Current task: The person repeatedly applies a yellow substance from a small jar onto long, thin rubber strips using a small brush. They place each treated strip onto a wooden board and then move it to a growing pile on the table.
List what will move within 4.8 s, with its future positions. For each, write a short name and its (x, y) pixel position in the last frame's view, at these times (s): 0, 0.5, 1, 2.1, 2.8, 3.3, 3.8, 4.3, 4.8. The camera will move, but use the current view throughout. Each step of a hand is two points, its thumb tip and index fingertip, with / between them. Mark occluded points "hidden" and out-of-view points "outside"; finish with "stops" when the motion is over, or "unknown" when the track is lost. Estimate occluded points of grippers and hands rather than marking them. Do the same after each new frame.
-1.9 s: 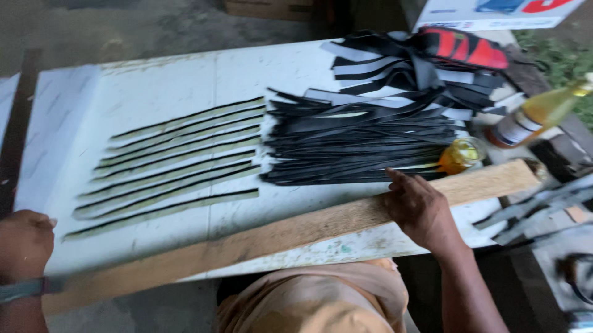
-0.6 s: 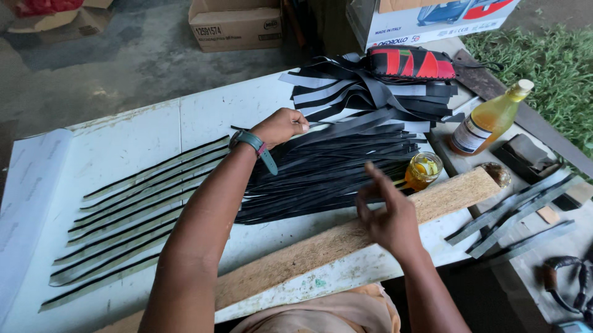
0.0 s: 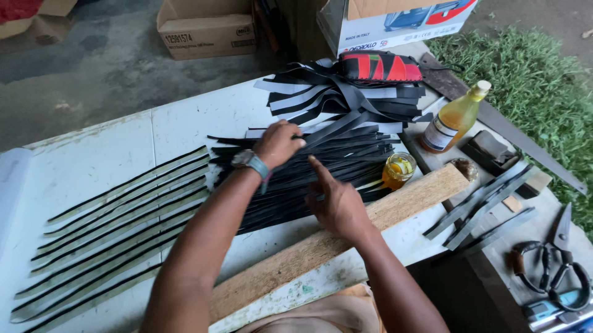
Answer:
long black and pale green rubber strip: (320, 137) (325, 136) (302, 149) (368, 224) (358, 225) (352, 223) (353, 227) stops
left hand: (301, 144)/(298, 138) (310, 142)/(312, 136) (308, 138)/(314, 136) (265, 272)/(272, 262) (275, 268)/(265, 264) (270, 271)/(267, 264) (269, 270)/(266, 261) (265, 271)/(261, 258) (265, 270)/(259, 260)
right hand: (310, 200)/(316, 155) (318, 215)/(317, 171) (353, 160)/(400, 128) (476, 181)/(471, 158) (458, 176)/(484, 148) (390, 186)/(397, 159) (418, 195)/(412, 170) (461, 224)/(459, 174) (440, 238)/(439, 181)

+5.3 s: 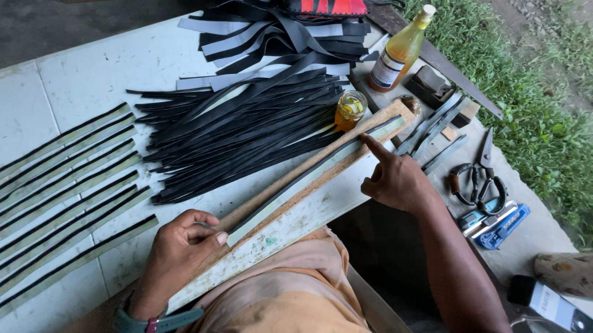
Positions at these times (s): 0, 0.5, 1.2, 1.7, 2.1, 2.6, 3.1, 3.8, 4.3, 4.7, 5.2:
long black and pale green rubber strip: (313, 176) (309, 184) (305, 172) (313, 172) (303, 177) (309, 171) (314, 168) (318, 166) (318, 169) (315, 170) (242, 193)
left hand: (224, 235)/(217, 223) (229, 239)/(227, 225) (214, 233)/(203, 218) (211, 237)/(202, 220) (211, 240)/(203, 222) (207, 239)/(196, 222) (207, 242)/(194, 226) (208, 245)/(199, 233) (206, 247)/(207, 242) (207, 245)/(199, 228) (70, 269)/(51, 242)
right hand: (368, 185)/(364, 132) (355, 137)/(360, 106) (369, 184)/(353, 133) (325, 222)/(310, 169) (353, 136)/(355, 113) (328, 237)/(319, 159) (275, 267)/(254, 202) (273, 249)/(258, 197) (277, 232)/(266, 210) (265, 245)/(255, 233) (248, 203)/(204, 165)

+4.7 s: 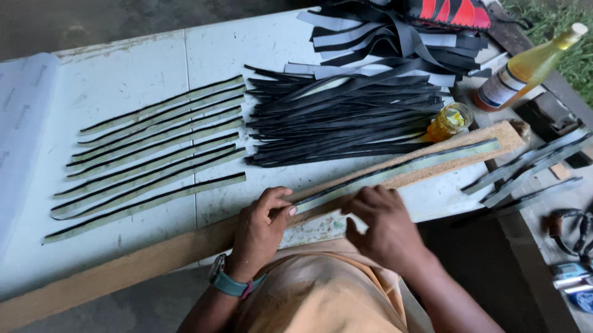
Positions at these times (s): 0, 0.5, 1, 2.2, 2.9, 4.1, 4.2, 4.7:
long black and pale green rubber strip: (396, 170) (319, 176) (179, 210) (204, 207) stops
long black and pale green rubber strip: (343, 80) (343, 80) (343, 80) (349, 72) (408, 42) (444, 153) (429, 162) (414, 164)
left hand: (294, 207)/(290, 191) (194, 195)/(186, 171) (57, 240)/(44, 220) (333, 83)/(332, 73) (374, 45)/(371, 45) (362, 183)/(361, 174) (345, 186)/(345, 180) (329, 190)/(326, 184)
right hand: (345, 221)/(340, 207) (337, 179)/(307, 136) (320, 172)/(295, 136) (388, 72)/(373, 30) (504, 8)/outside (582, 106)/outside (550, 121)/(573, 89) outside

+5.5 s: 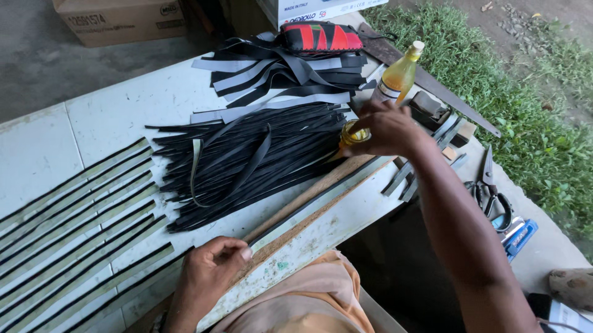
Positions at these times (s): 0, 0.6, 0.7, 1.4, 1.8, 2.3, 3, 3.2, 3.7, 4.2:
left hand: (247, 253)/(245, 250) (240, 252)/(235, 244) (240, 252)/(234, 242) (234, 255)/(229, 244) (241, 256)/(233, 245) (238, 253)/(234, 242) (243, 254)/(237, 235) (240, 256)/(232, 236) (234, 255)/(221, 237) (233, 255)/(222, 237)
right hand: (348, 157)/(349, 135) (443, 136)/(467, 101) (442, 153)/(452, 112) (400, 184)/(397, 139) (371, 216)/(361, 164) (352, 203)/(354, 174) (347, 156)/(347, 127) (359, 171)/(348, 146) (335, 259)/(317, 192) (286, 288)/(266, 228)

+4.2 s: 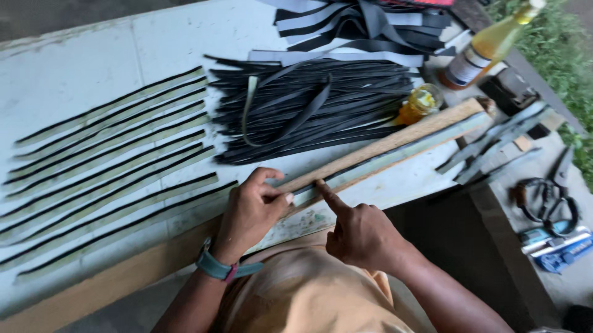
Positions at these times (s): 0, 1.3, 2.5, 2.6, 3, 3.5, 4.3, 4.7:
long black and pale green rubber strip: (385, 159) (390, 156) (396, 162) (379, 167) (247, 164) (131, 226) (126, 241) (212, 200)
left hand: (290, 195)/(281, 176) (296, 205)/(291, 196) (306, 192)/(294, 172) (305, 185)/(293, 166) (107, 184)/(85, 155) (15, 267)/outside outside outside
right hand: (337, 236)/(325, 176) (385, 197)/(381, 156) (403, 192)/(411, 113) (373, 191)/(355, 118) (327, 155)/(294, 102) (241, 186)/(195, 152) (263, 184)/(220, 155) (300, 139)/(284, 107)

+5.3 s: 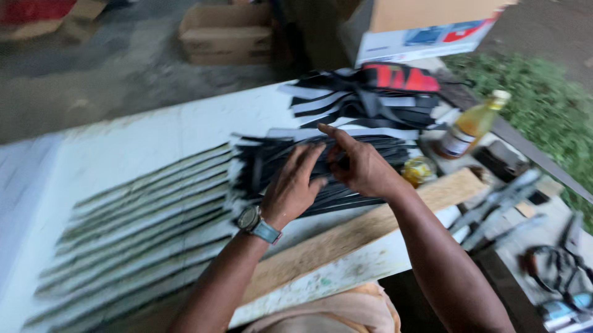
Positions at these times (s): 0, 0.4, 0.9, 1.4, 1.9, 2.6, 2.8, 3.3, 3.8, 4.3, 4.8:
long black and pale green rubber strip: (324, 166) (390, 159) (403, 175) (408, 187) (377, 218) (374, 225) (373, 225) (381, 217) (375, 223) (369, 223) (370, 226)
left hand: (327, 179)/(324, 144) (368, 154)/(369, 152) (392, 172)/(391, 168) (342, 208)/(340, 190) (302, 246)/(298, 245) (306, 253)/(302, 254) (308, 257)/(307, 256) (304, 254)/(303, 253) (295, 257)/(294, 254) (290, 260)/(290, 258) (294, 260)/(290, 248)
right hand: (340, 171)/(324, 125) (434, 180)/(442, 129) (443, 181)/(469, 122) (521, 157)/(531, 125) (481, 171)/(495, 146) (415, 185)/(415, 162) (406, 186)/(410, 170) (461, 190)/(446, 163) (489, 205)/(490, 160) (501, 199)/(503, 160) (473, 206)/(477, 167)

